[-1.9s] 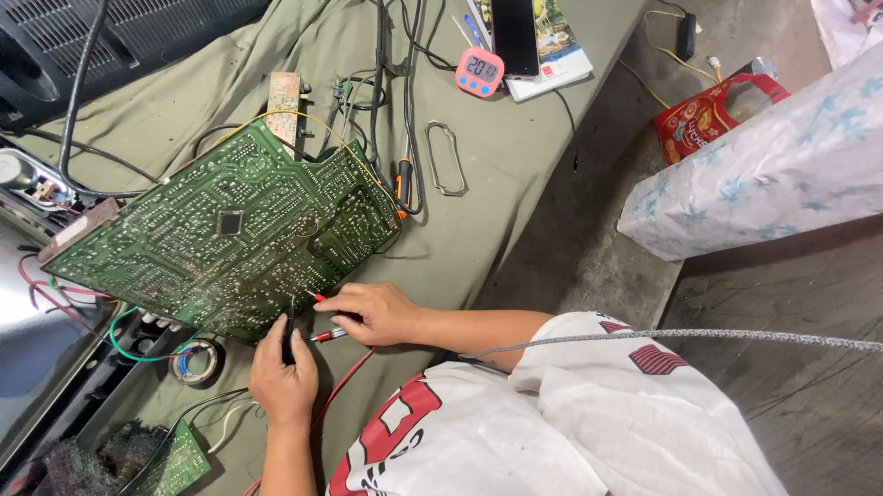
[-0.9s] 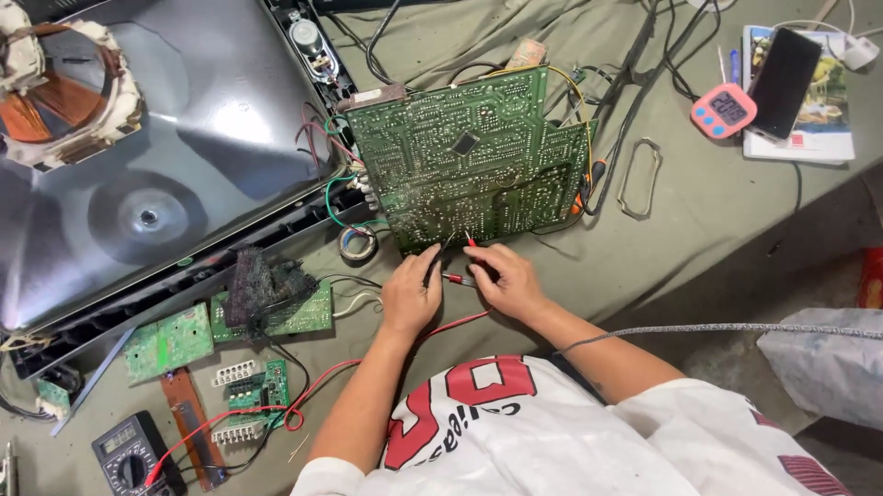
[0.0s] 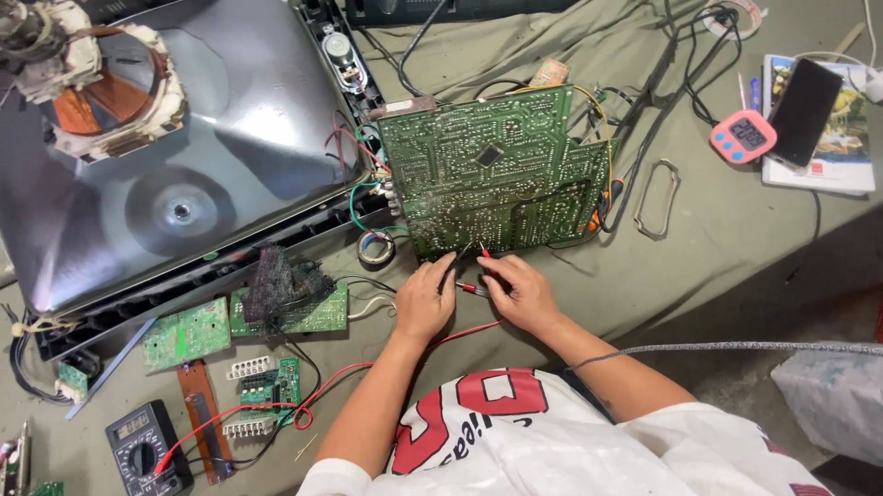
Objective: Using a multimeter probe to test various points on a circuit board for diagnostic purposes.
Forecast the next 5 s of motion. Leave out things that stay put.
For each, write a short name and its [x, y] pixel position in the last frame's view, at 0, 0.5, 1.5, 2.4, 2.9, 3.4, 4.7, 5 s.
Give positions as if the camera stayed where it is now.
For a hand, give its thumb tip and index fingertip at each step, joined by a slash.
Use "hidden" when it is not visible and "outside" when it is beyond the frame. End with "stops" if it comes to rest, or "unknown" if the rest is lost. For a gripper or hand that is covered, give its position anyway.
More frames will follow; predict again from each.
left hand: [451, 272]/[455, 255] [450, 273]/[453, 256] [447, 272]/[451, 254] [447, 271]/[451, 253] [447, 271]/[450, 253] [443, 273]/[442, 255] [437, 279]/[437, 264] [442, 282]/[442, 267]
right hand: [488, 278]/[479, 263] [486, 278]/[477, 264] [486, 274]/[475, 259] [485, 275]/[476, 261] [485, 276]/[476, 263] [489, 274]/[477, 264] [475, 278]/[462, 269] [472, 280]/[459, 273]

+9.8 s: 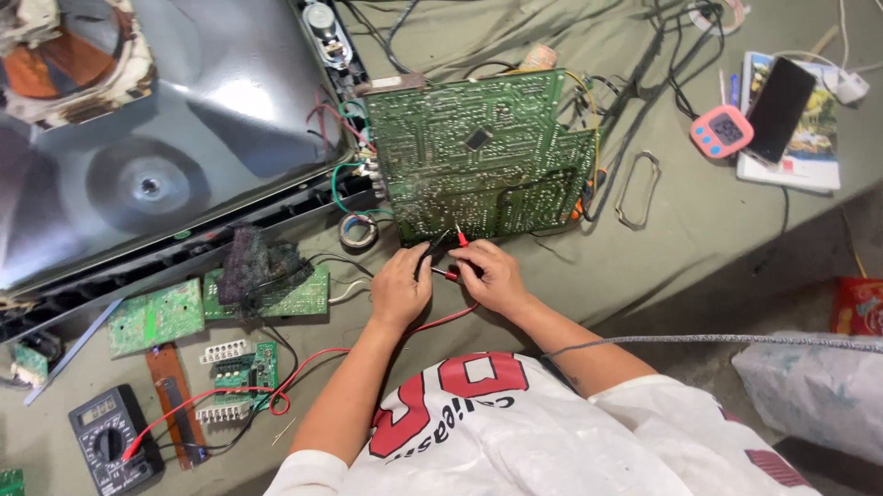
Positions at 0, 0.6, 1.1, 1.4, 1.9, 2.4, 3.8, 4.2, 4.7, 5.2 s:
red multimeter probe: [462, 241] [443, 245] [442, 247] [441, 248] [444, 245] [444, 244] [447, 246] stops
right hand: [460, 260]/[450, 254] [448, 264]/[433, 259] [442, 268]/[430, 258] [443, 268]/[431, 261] [443, 265]/[434, 258] [443, 265]/[433, 256] [448, 268]/[438, 261] stops

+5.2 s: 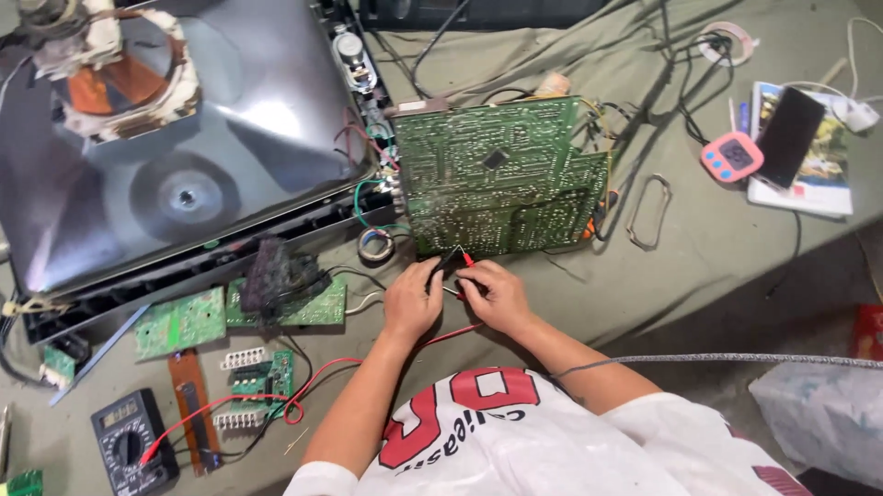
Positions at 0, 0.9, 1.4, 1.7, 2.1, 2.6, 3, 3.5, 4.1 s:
red multimeter probe: [468, 260] [470, 259] [470, 260] [466, 263] [461, 262] [471, 246] [472, 244] [451, 248] [447, 257]
black multimeter probe: [440, 266] [439, 266] [437, 266] [438, 267] [438, 274] [429, 249] [424, 250] [429, 248] [436, 262]
left hand: [440, 273]/[440, 260] [439, 271]/[439, 260] [439, 273]/[439, 259] [439, 273]/[439, 260] [439, 279]/[440, 264] [428, 258]/[429, 244] [425, 256]/[425, 244] [429, 254]/[433, 245] [450, 267]/[448, 254]
right hand: [464, 280]/[457, 274] [466, 279]/[459, 274] [465, 279]/[458, 274] [464, 282]/[455, 275] [465, 283]/[451, 272] [472, 265]/[461, 253] [471, 265]/[462, 254] [459, 274]/[442, 256] [457, 288]/[452, 240]

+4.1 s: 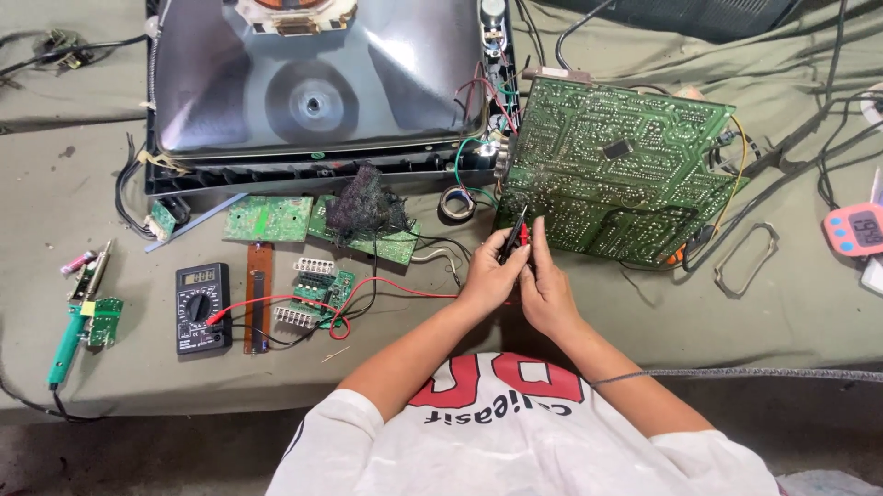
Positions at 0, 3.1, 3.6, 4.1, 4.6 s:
red multimeter probe: [524, 237] [506, 250] [514, 260] [525, 281] [537, 282]
black multimeter probe: [512, 238] [496, 252] [502, 260] [511, 279] [502, 276]
left hand: [525, 247]/[526, 234] [502, 260]/[504, 256] [509, 268]/[516, 260] [523, 285]/[529, 273] [511, 281]/[519, 270]

